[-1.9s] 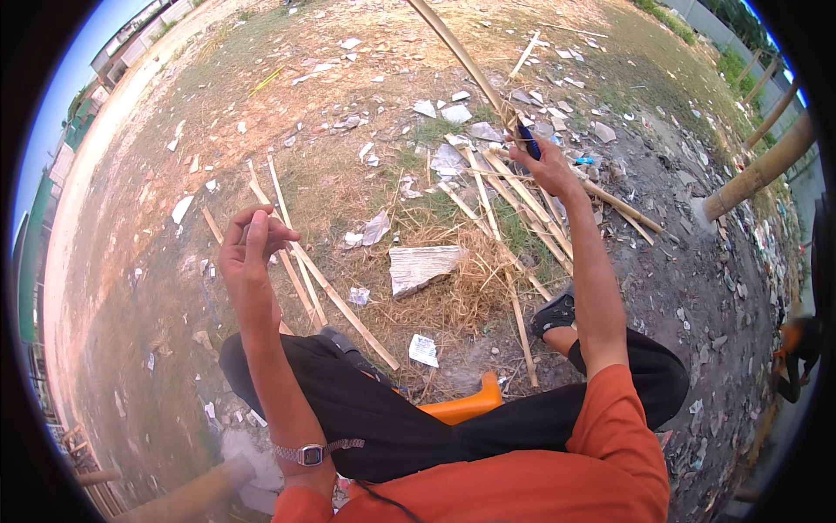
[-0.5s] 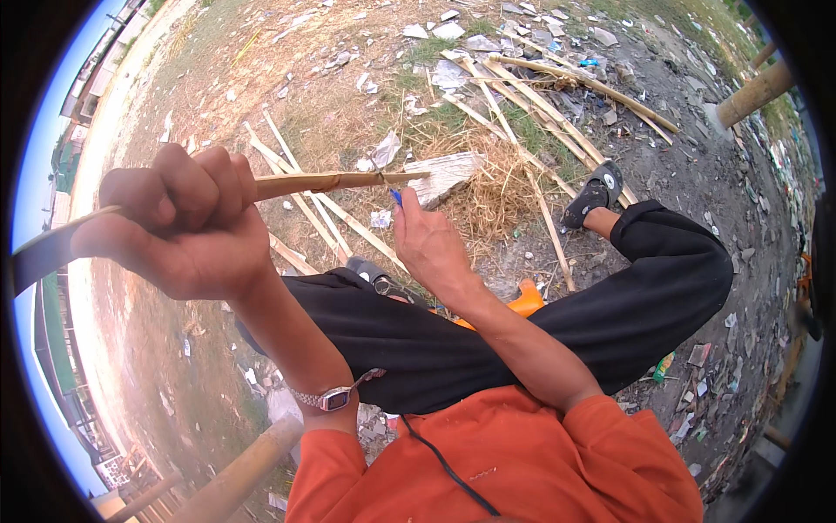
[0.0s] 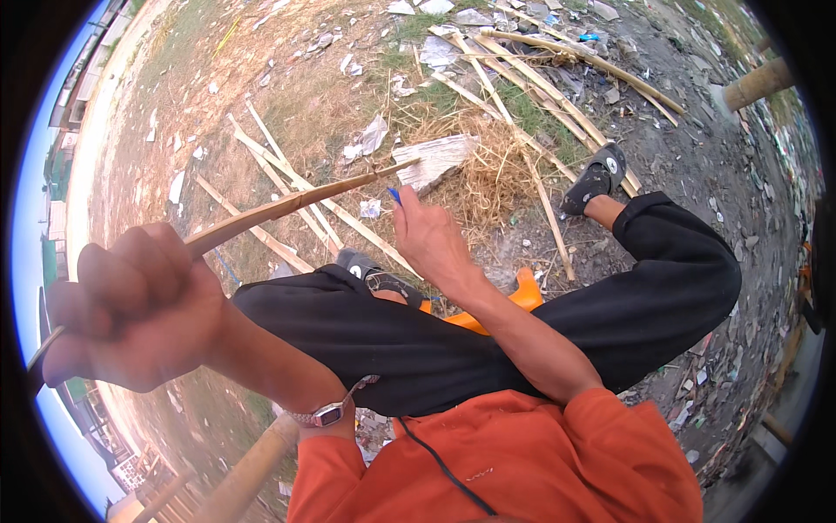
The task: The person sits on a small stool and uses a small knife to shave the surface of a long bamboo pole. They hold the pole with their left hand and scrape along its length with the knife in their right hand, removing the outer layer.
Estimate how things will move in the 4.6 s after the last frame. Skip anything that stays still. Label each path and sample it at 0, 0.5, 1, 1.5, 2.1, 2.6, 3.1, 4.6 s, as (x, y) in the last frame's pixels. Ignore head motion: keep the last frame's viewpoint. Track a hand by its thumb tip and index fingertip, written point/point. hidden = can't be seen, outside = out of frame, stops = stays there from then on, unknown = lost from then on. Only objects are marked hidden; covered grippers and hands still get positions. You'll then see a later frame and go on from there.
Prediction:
long split bamboo pole: (242, 224) (228, 231) (220, 242) (210, 250) (210, 249) (206, 250) (195, 242) (226, 276)
small blue-handled knife: (391, 191) (388, 188) (391, 185) (397, 176) (425, 175) (405, 153) (398, 161) (364, 206)
left hand: (56, 378)/(106, 324) (56, 359)/(104, 313) (67, 369)/(110, 323) (71, 372)/(119, 329) (69, 365)/(116, 322) (70, 366)/(115, 325) (53, 343)/(104, 304) (85, 416)/(126, 344)
right hand: (399, 212)/(406, 206) (394, 200)/(404, 200) (395, 197)/(406, 195) (406, 194)/(409, 194) (434, 186)/(437, 185) (419, 170)/(424, 170) (405, 182)/(414, 179) (376, 226)/(386, 220)

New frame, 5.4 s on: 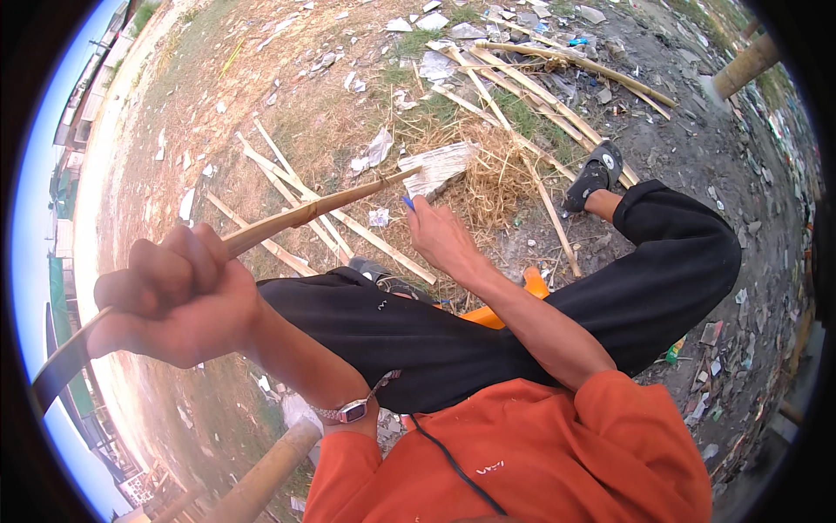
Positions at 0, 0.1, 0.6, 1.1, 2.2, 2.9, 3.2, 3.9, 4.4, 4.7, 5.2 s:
long split bamboo pole: (259, 231) (260, 227) (263, 219) (259, 215) (236, 223) (240, 221) (252, 231) (259, 231) (252, 233) (255, 228) (262, 240)
small blue-handled knife: (406, 200) (392, 200) (392, 190) (418, 195) (419, 168) (375, 180) (346, 211) (370, 201) (397, 202) (397, 191) (371, 204)
left hand: (89, 346)/(148, 289) (87, 352)/(144, 292) (83, 339)/(148, 300) (81, 334)/(147, 296) (90, 319)/(143, 278) (85, 320)/(147, 275) (90, 342)/(158, 290) (101, 351)/(166, 292) (101, 348)/(162, 292) (95, 350)/(158, 295) (110, 367)/(162, 320)
right hand: (410, 207)/(418, 207) (402, 208)/(410, 207) (406, 204)/(413, 204) (429, 211)/(434, 209) (430, 177)/(430, 174) (387, 203)/(396, 199) (358, 231)/(369, 223) (384, 227)/(396, 224) (397, 216)/(409, 215) (396, 212)/(407, 211) (380, 222)/(389, 217)

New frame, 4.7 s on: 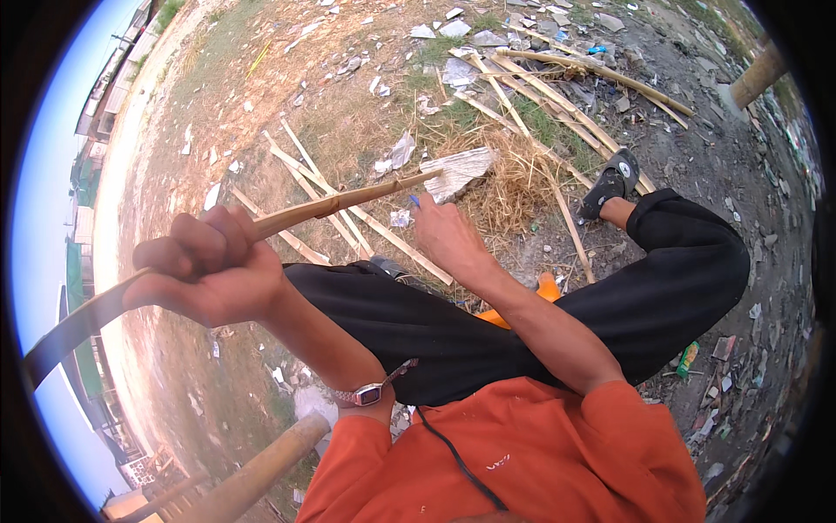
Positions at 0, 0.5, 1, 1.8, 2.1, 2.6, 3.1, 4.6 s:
long split bamboo pole: (280, 221) (285, 233) (280, 229) (285, 217) (278, 219) (260, 226) (272, 237) (287, 216)
small blue-handled knife: (413, 199) (388, 210) (417, 205) (423, 198) (420, 196) (383, 207) (367, 221) (423, 195)
left hand: (127, 311)/(190, 273) (137, 330)/(190, 295) (129, 323)/(184, 289) (115, 307)/(174, 273) (113, 308)/(176, 285) (114, 311)/(169, 284) (129, 336)/(181, 300) (116, 315)/(178, 285)
right hand: (411, 218)/(421, 217) (395, 227)/(405, 223) (428, 219)/(433, 220) (432, 210)/(436, 209) (434, 211)/(438, 210) (395, 219)/(405, 218) (383, 236)/(392, 236) (423, 209)/(432, 213)

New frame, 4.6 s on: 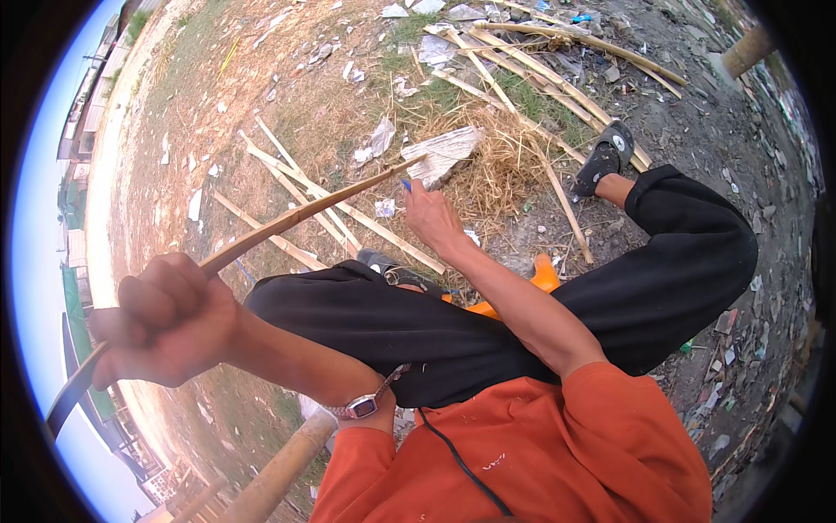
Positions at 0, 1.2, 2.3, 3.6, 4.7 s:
long split bamboo pole: (246, 243) (236, 242) (232, 245) (224, 232) (216, 252)
small blue-handled knife: (404, 183) (454, 178) (443, 159) (415, 165) (422, 195)
left hand: (98, 384)/(147, 341) (92, 366)/(141, 333) (92, 375)/(137, 336) (77, 327)/(127, 307) (85, 343)/(140, 304)
right hand: (406, 198)/(415, 201) (459, 182)/(466, 183) (440, 171)/(446, 172) (417, 174)/(422, 168) (434, 212)/(439, 211)

